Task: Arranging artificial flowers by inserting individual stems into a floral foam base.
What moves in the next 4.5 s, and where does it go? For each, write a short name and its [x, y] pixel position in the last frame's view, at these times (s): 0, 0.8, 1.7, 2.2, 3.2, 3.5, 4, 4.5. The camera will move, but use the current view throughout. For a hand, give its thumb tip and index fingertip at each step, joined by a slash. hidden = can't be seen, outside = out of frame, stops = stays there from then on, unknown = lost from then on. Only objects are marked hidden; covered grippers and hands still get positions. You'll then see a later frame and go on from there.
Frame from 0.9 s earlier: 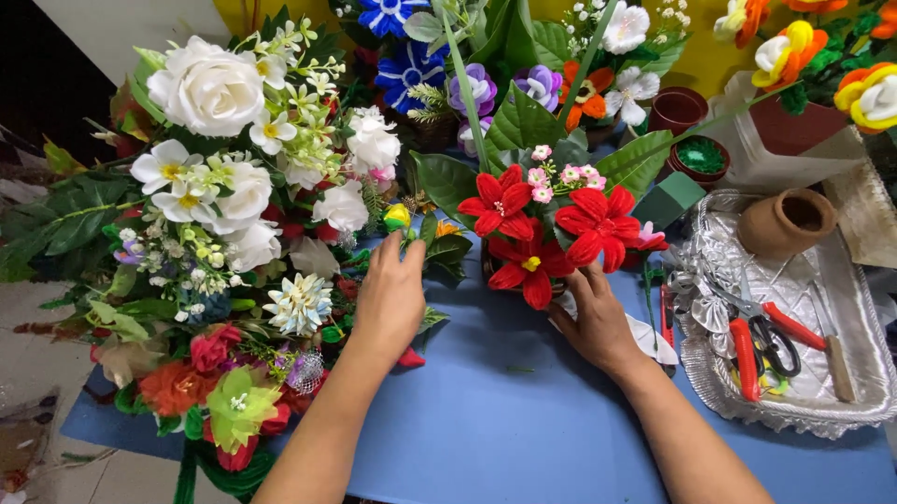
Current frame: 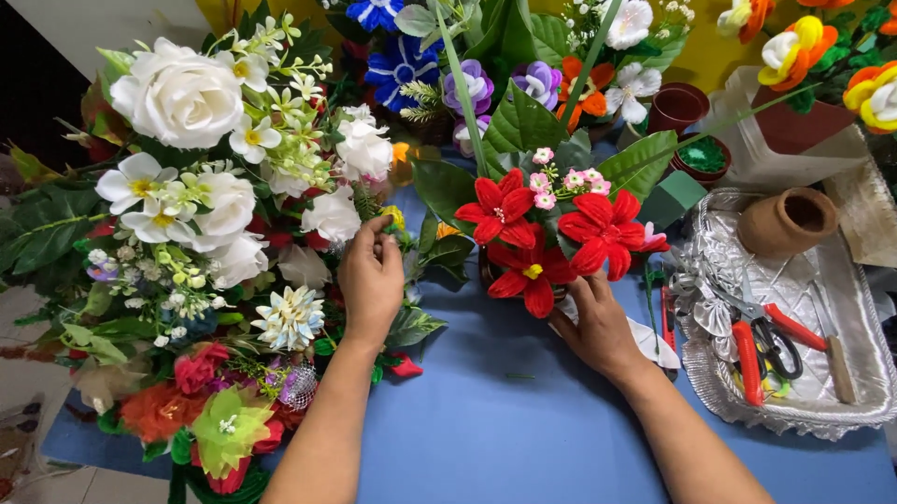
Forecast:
orange artificial flower with leafy stem: [399, 158] [407, 229] [503, 325] [548, 344] [551, 328] [556, 334] [570, 346] [564, 324]
left hand: [387, 240]/[388, 224] [453, 288]/[458, 282] [507, 363]/[509, 360] [523, 376]/[540, 373] [519, 366]/[544, 363] [516, 361]/[542, 364] stops
right hand: [552, 309]/[557, 269] [552, 309]/[557, 272] [555, 311]/[570, 282] [566, 367]/[558, 345] [558, 353]/[556, 353] [560, 358]/[566, 353] [592, 349]/[581, 349] [590, 341]/[577, 326]

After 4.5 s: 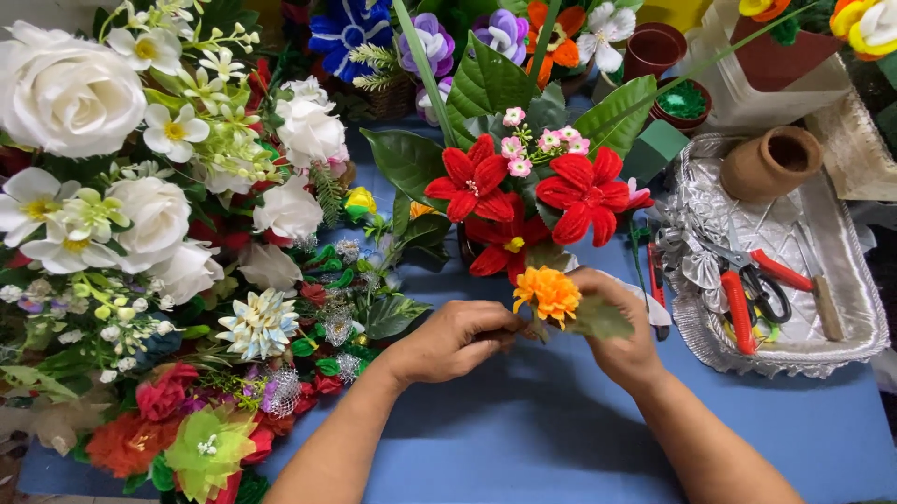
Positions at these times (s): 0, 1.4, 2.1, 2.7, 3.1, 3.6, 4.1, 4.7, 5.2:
orange artificial flower with leafy stem: [548, 297] [521, 309] [516, 326] [516, 302] [523, 285] [514, 296] [514, 292] [508, 290] [516, 310]
left hand: [506, 334]/[528, 338] [518, 342]/[526, 329] [513, 341]/[515, 332] [506, 328]/[498, 332] [500, 302]/[499, 315] [528, 332]/[509, 320] [499, 304]/[499, 307] [486, 297]/[481, 295] [511, 314]/[506, 318]
right hand: [575, 312]/[562, 297] [534, 347]/[552, 359] [537, 336]/[543, 326] [554, 294]/[554, 303] [554, 296]/[549, 305] [544, 315]/[539, 323] [544, 317]/[536, 321] [539, 330]/[536, 322] [539, 334]/[546, 284]

